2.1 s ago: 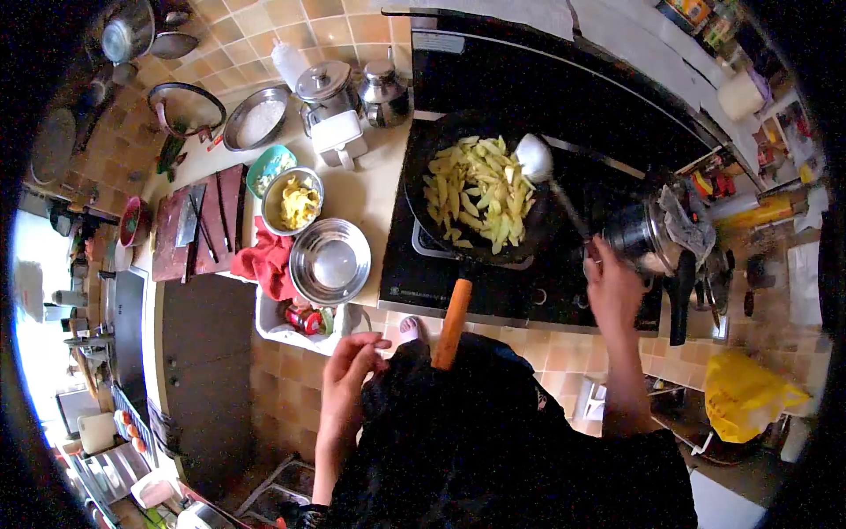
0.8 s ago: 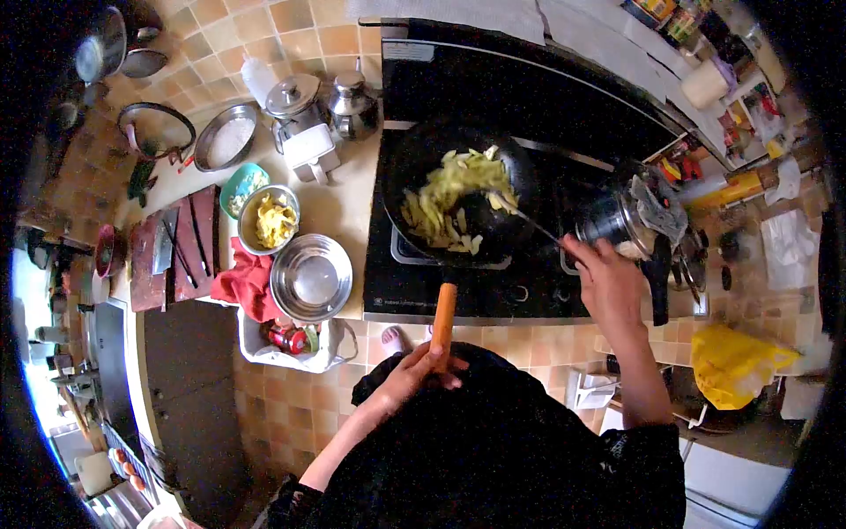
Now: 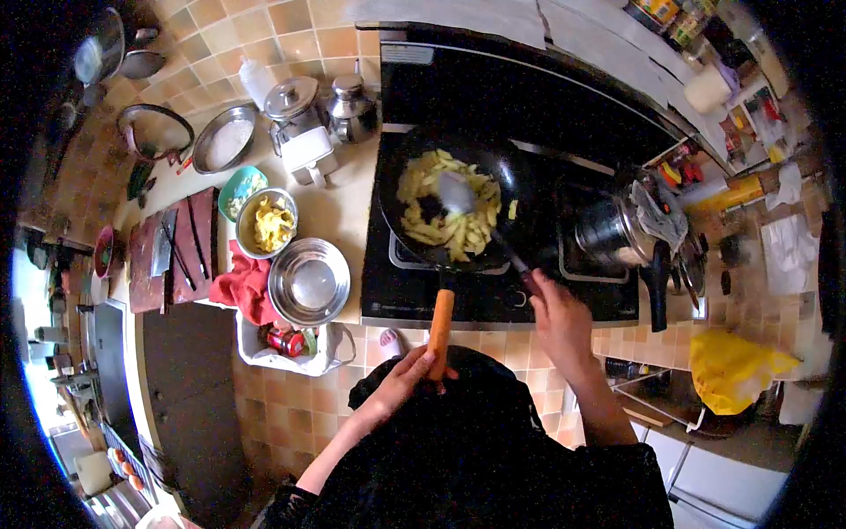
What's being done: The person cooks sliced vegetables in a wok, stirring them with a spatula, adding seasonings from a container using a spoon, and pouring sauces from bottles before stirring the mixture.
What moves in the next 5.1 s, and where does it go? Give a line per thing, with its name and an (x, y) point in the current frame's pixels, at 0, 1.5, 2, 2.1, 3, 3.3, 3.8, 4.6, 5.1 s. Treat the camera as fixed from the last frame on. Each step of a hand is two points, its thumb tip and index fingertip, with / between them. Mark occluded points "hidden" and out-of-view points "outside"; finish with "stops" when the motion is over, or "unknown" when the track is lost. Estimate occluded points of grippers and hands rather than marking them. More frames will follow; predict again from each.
metal spatula with dark red handle: (492, 234) (537, 263) (503, 229) (504, 229) (507, 240) stops
teal squeeze bottle with yellow cap: hidden outside outside outside outside outside (394, 308) (398, 369) (372, 317)
left hand: (430, 350)/(444, 349) (321, 267)/(314, 240) outside outside outside unknown
right hand: (535, 301)/(540, 272) (604, 311)/(587, 284) (533, 298)/(530, 273) (529, 304)/(531, 276) (596, 318)/(595, 308) (596, 313)/(595, 303) (525, 311)/(537, 235) (463, 389)/(455, 328) (509, 310)/(529, 278)

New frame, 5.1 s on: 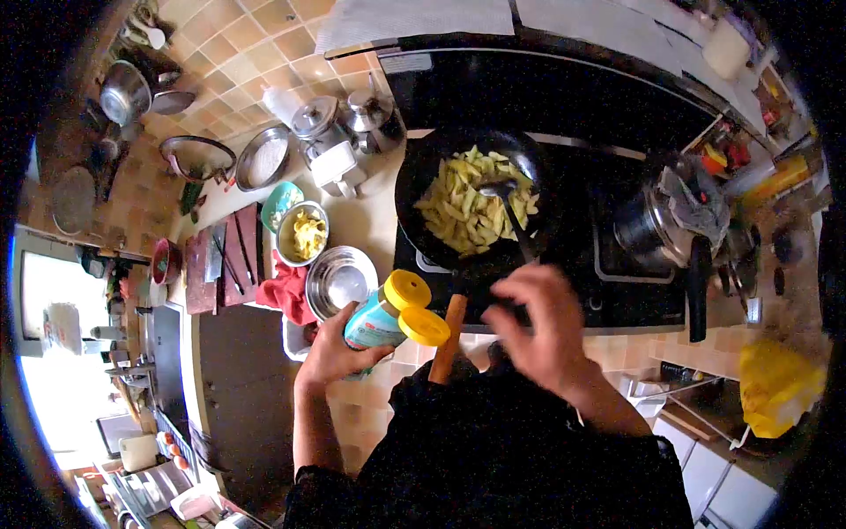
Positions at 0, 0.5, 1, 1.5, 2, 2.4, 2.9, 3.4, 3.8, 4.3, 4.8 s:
metal spatula with dark red handle: (518, 231) (541, 243) (553, 243) (556, 247) stops
teal squeeze bottle with yellow cap: (377, 321) (398, 294) (371, 229) (395, 210) (394, 209) (398, 206) (393, 202) (392, 200) (393, 197) (396, 197) (386, 193)
left hand: (391, 350)/(374, 311) (416, 286)/(415, 296) (402, 247)/(375, 230) (412, 229)/(394, 199) (403, 227)/(391, 199) (405, 224)/(393, 196) (394, 220)/(390, 187) (390, 215)/(386, 185) (389, 212)/(390, 181) (386, 209)/(390, 181) (388, 209)/(380, 182)
right hand: (491, 320)/(506, 288) (560, 309)/(575, 278) (573, 311)/(585, 284) stops

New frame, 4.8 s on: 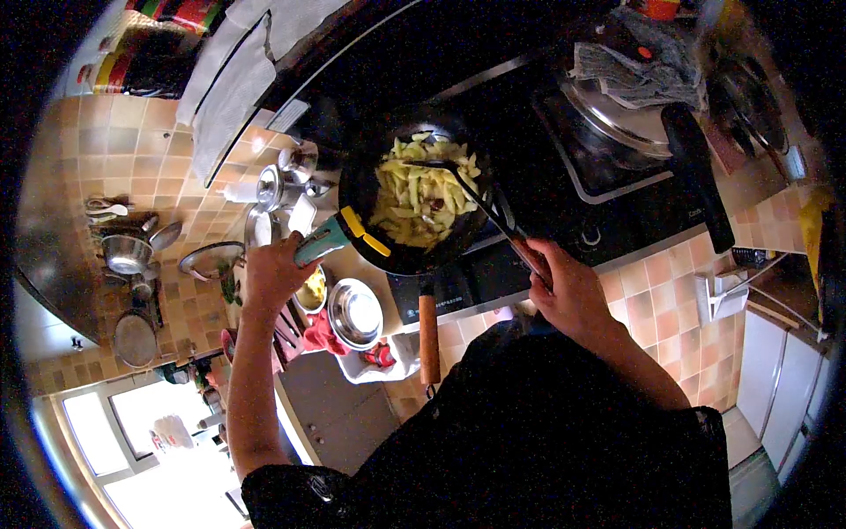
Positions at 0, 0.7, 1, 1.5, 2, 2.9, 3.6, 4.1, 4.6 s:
metal spatula with dark red handle: (490, 214) (487, 216) (489, 215) (491, 215) (492, 206) (471, 198) stops
teal squeeze bottle with yellow cap: (312, 246) (322, 248) (323, 248) (320, 243) (327, 242) (331, 286) (354, 305) stops
left hand: (317, 259)/(299, 243) (316, 263)/(304, 243) (315, 265)/(306, 241) (321, 259)/(304, 244) (320, 261)/(310, 237) (337, 281)/(330, 284) (352, 288)/(360, 301) stops
right hand: (534, 279)/(534, 241) (533, 281)/(535, 242) (535, 281)/(538, 242) (539, 280)/(543, 243) (538, 272)/(540, 242) (345, 277)/(320, 293) (359, 284)/(351, 308) stops

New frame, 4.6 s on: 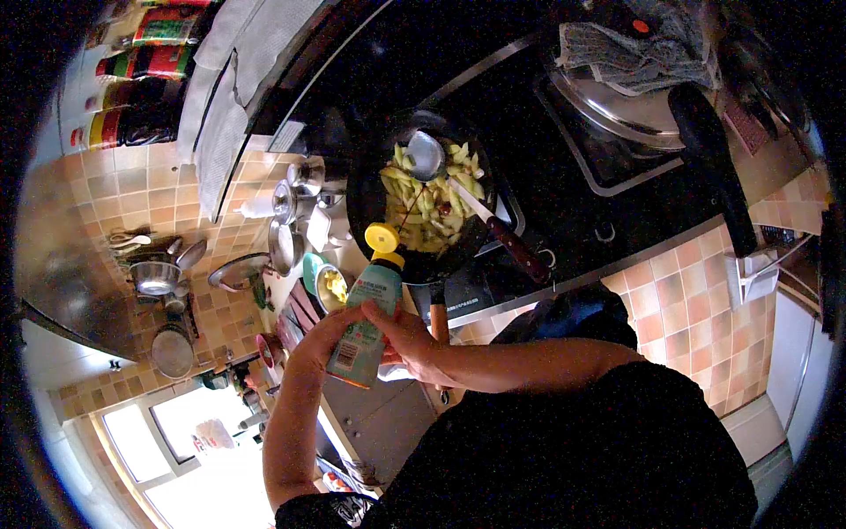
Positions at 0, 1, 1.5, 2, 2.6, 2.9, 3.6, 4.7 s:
metal spatula with dark red handle: (477, 206) (477, 206) (477, 206) (477, 206) (477, 206) (477, 206) (477, 206) (422, 153)
teal squeeze bottle with yellow cap: (366, 320) (372, 328) (364, 324) (340, 337) (339, 351) (117, 271) (125, 101) hidden
left hand: (364, 306)/(376, 315) (367, 314)/(385, 320) (347, 322)/(365, 308) (382, 348)/(359, 315) (348, 364)/(308, 344) (114, 273)/(117, 256) (149, 78)/(126, 121) (423, 353)/(456, 343)
right hand: (367, 304)/(363, 319) (369, 316)/(377, 313) (347, 333)/(365, 316) (315, 352)/(327, 298) (277, 393)/(280, 330) (426, 358)/(441, 267) (566, 273)/(573, 231) (461, 186)/(444, 160)

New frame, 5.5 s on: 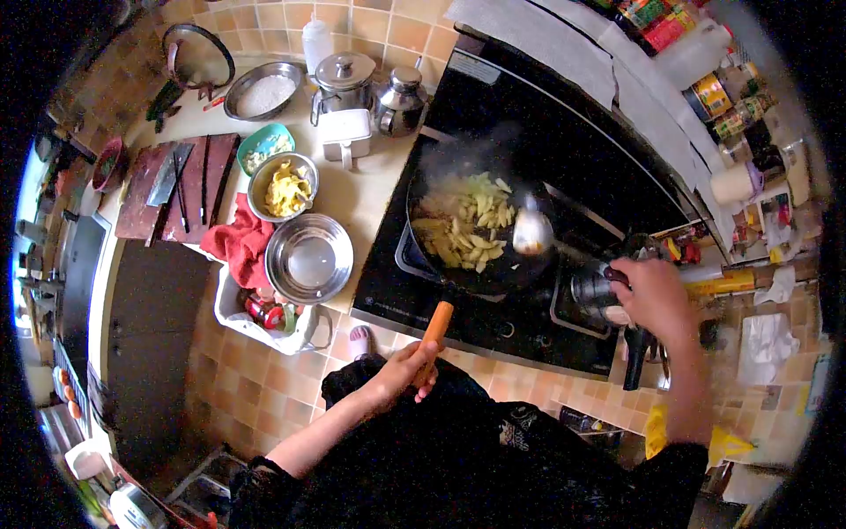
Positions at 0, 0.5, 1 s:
metal spatula with dark red handle: (576, 257) (561, 268) (542, 247)
sliced pale green vegetables: (464, 220) (470, 203) (457, 209)
right hand: (612, 287)/(612, 268) (603, 289)/(600, 288) (584, 282)/(585, 261)

